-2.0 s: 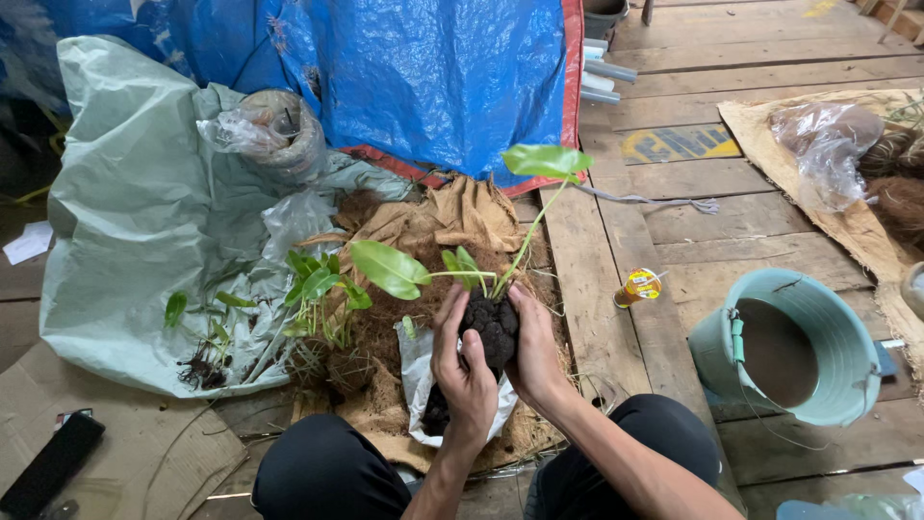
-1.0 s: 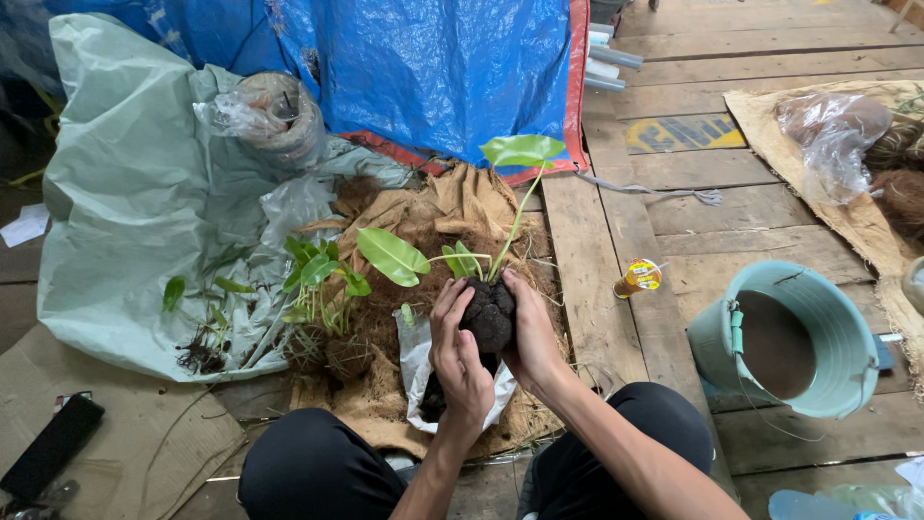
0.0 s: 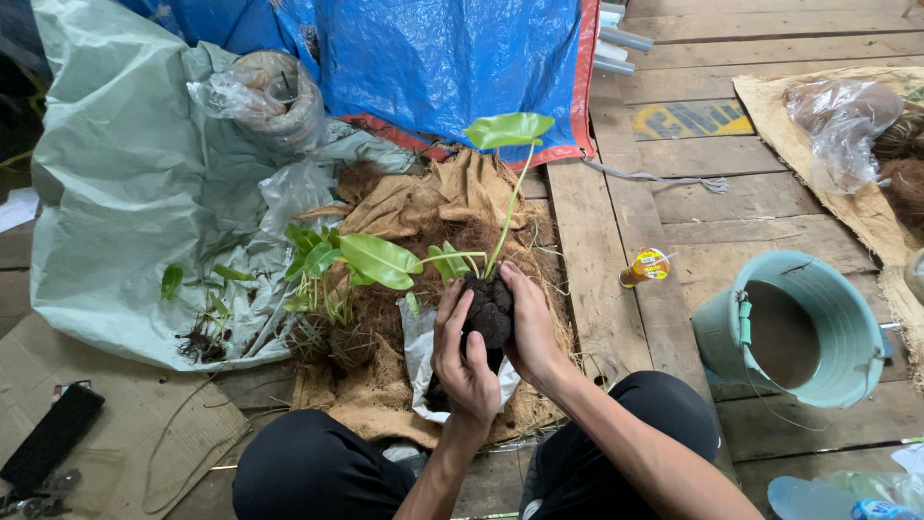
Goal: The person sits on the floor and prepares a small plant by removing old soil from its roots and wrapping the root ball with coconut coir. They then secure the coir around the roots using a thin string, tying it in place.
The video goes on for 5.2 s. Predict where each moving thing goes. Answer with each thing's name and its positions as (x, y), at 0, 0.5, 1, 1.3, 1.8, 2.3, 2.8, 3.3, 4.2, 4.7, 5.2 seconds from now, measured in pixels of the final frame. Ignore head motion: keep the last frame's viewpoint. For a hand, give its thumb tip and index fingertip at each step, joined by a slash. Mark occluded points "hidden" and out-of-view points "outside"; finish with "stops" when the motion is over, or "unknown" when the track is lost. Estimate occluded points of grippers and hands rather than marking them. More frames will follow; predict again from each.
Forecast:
left hand: (471, 331)/(468, 289) (477, 322)/(474, 280) (488, 325)/(476, 280) (492, 327)/(483, 284) (479, 328)/(466, 281) (470, 332)/(460, 285) (482, 337)/(464, 289) (469, 331)/(465, 283) (446, 308)/(457, 298) (458, 316)/(463, 289) (473, 331)/(461, 290)
right hand: (513, 271)/(491, 265) (520, 265)/(496, 273) (522, 267)/(494, 273) (524, 263)/(503, 263) (517, 264)/(500, 272) (510, 270)/(489, 274) (524, 267)/(501, 266) (529, 269)/(500, 270) (524, 272)/(496, 274) (515, 272)/(491, 279) (503, 286)/(480, 283)

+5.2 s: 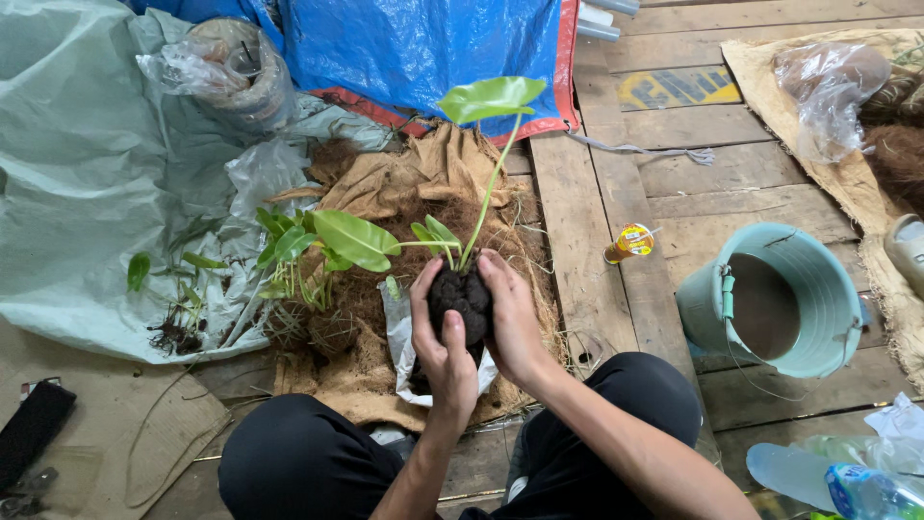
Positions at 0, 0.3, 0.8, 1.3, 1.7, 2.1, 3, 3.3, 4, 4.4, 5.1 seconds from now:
green plant with dark soil root ball: (461, 300) (452, 305) (449, 301) (460, 274) (482, 260) (500, 276) (503, 276) (491, 272) (426, 252) (416, 257) (409, 270)
left hand: (453, 308)/(440, 265) (460, 305)/(433, 270) (462, 298)/(439, 269) (457, 274)/(438, 241) (484, 262)/(466, 233) (496, 279)/(489, 254) (495, 277)/(488, 252) (482, 276)/(475, 247) (432, 247)/(401, 221) (421, 255)/(390, 228) (368, 252)/(385, 229)
right hand: (485, 259)/(461, 257) (475, 267)/(452, 266) (466, 275)/(454, 267) (462, 256)/(462, 238) (490, 243)/(484, 231) (506, 267)/(505, 252) (505, 264)/(507, 245) (493, 263)/(496, 241) (433, 214)/(419, 222) (420, 219)/(406, 230) (405, 247)/(401, 228)

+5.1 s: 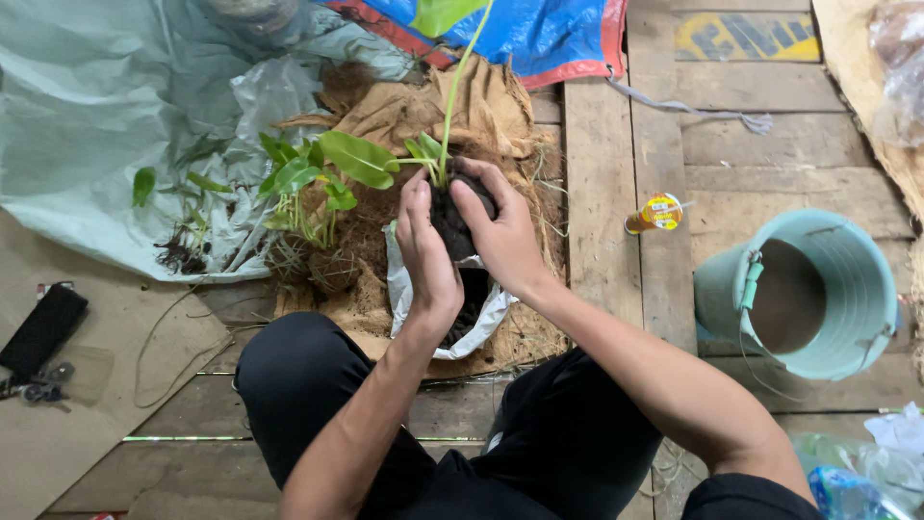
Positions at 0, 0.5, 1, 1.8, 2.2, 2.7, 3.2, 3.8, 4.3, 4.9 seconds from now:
green plant with dark soil root ball: (458, 215) (428, 231) (444, 260) (446, 251) (437, 240) (408, 242) (404, 251) (411, 251) (408, 254) (378, 262)
white plastic bag of potting soil: (450, 296) (450, 296) (450, 296) (450, 296) (450, 296) (450, 296) (462, 322) (466, 320) (465, 313) (475, 311)
left hand: (416, 189)/(436, 165) (375, 218)/(410, 192) (409, 237)/(430, 205) (403, 228)/(436, 197) (385, 228)/(407, 197) (359, 226)/(384, 201) (354, 237)/(373, 212) (361, 237)/(382, 211) (360, 237)/(380, 216) (332, 249)/(356, 223)
right hand: (458, 189)/(455, 166) (439, 214)/(429, 186) (455, 226)/(430, 212) (451, 227)/(433, 211) (466, 194)/(433, 192) (485, 245)/(483, 228) (463, 335)/(467, 287) (474, 358)/(472, 319) (469, 354)/(450, 329) (499, 324)/(481, 318)

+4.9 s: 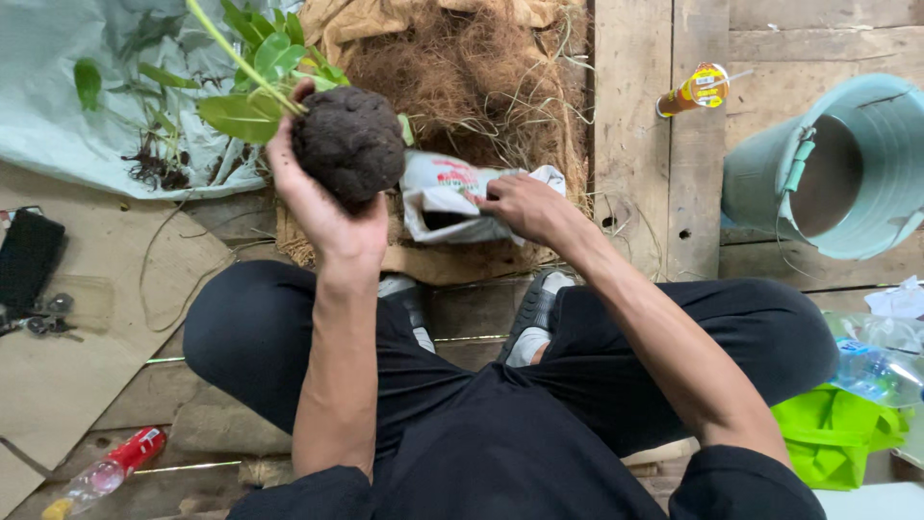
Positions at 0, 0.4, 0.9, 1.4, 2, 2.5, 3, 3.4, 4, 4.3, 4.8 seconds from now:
green plant with dark soil root ball: (348, 142) (368, 142) (374, 139) (377, 131) (388, 108) (378, 117) (387, 122) (385, 125) (384, 119) (390, 119) (430, 126)
white plastic bag of potting soil: (474, 199) (481, 255) (466, 233) stops
clump of brown coconut coir: (484, 69) (484, 69) (468, 33) (479, 3) outside (466, 51) (465, 60) (500, 19) (465, 122) (469, 135) (476, 8)
left hand: (281, 123)/(309, 84) (300, 121)/(325, 81) (304, 107)/(338, 75) (314, 101)/(344, 69) (313, 81)/(345, 42) (307, 89)/(333, 55) (319, 92)/(346, 60) (319, 95)/(345, 66) (321, 88)/(345, 60) (325, 90)/(350, 62) (376, 80)/(417, 55)
right hand: (496, 208)/(474, 201) (478, 225)/(472, 206) (483, 82)/(498, 50) (500, 29)/(513, 10) outside (540, 59)/(526, 74) (491, 93)/(512, 68) (536, 65)/(551, 35) (499, 165)/(515, 84) (500, 155)/(472, 116) (517, 38)/outside

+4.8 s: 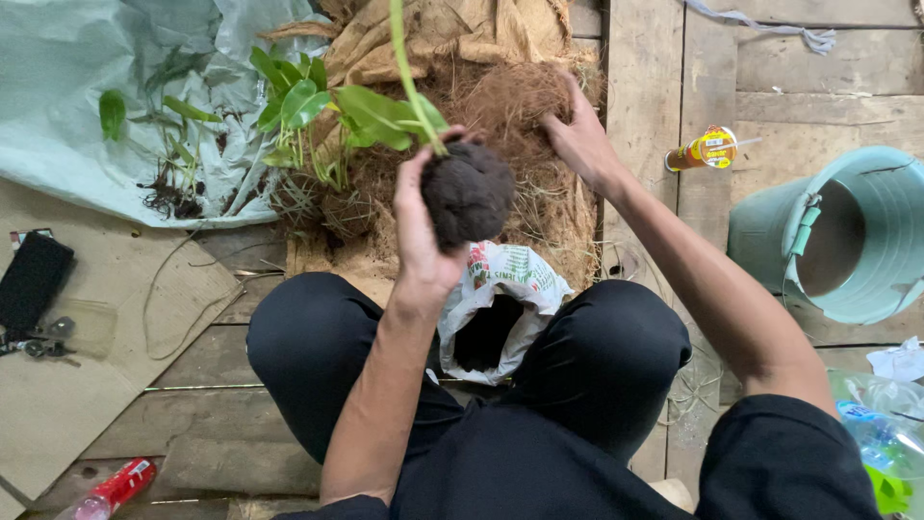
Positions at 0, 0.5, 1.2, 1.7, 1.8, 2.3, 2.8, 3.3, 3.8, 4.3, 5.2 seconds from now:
green plant with dark soil root ball: (466, 192) (490, 176) outside (560, 14) (559, 9) (568, 17) (519, 38) (498, 34) (525, 30) (536, 4) (621, 4)
clump of brown coconut coir: (517, 104) (538, 72) (545, 62) (566, 62) (564, 60) (556, 52) (506, 47) (485, 38) (522, 36) (533, 8) (619, 15)
left hand: (421, 152)/(459, 132) (443, 137)/(475, 111) outside (588, 60)/outside (592, 54)/outside outside (459, 3)/outside outside/(502, 1) (455, 6)/outside (531, 30)/outside (566, 51)/outside
right hand: (542, 112)/(554, 71) (604, 36)/(531, 55) (625, 25)/(550, 32) (617, 4)/(543, 1) (613, 9)/(541, 5) (625, 8)/(550, 17) (566, 14)/(505, 19) (551, 20)/outside (523, 77)/outside outside outside

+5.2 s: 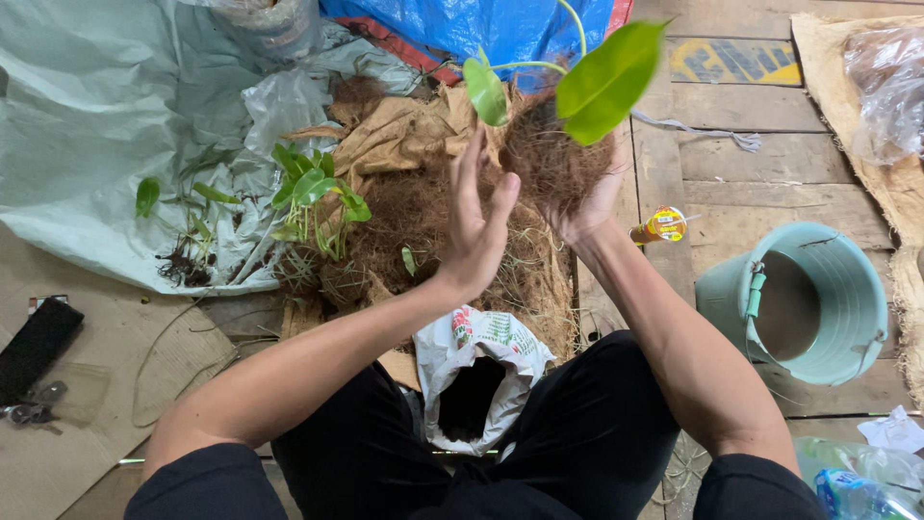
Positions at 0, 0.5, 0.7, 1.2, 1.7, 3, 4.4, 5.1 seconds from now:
green plant with dark soil root ball: (559, 144) (520, 152) (506, 158) (500, 159) (484, 174) (460, 200) (524, 218) (558, 212)
clump of brown coconut coir: (559, 152) (520, 159) (506, 165) (500, 166) (484, 181) (460, 207) (525, 227) (557, 224)
left hand: (513, 182)/(478, 130) (527, 173)/(468, 142) (482, 155)/(468, 140) (472, 151)/(471, 141) (453, 161)/(464, 151) (445, 174)/(460, 163) (498, 180)/(512, 176) (542, 168)/(545, 167)
right hand: (610, 117)/(555, 104) (559, 139)/(531, 127) (531, 150)/(528, 123) (524, 152)/(525, 125) (499, 172)/(506, 143) (481, 215)/(490, 168) (556, 225)/(559, 169) (602, 224)/(599, 173)

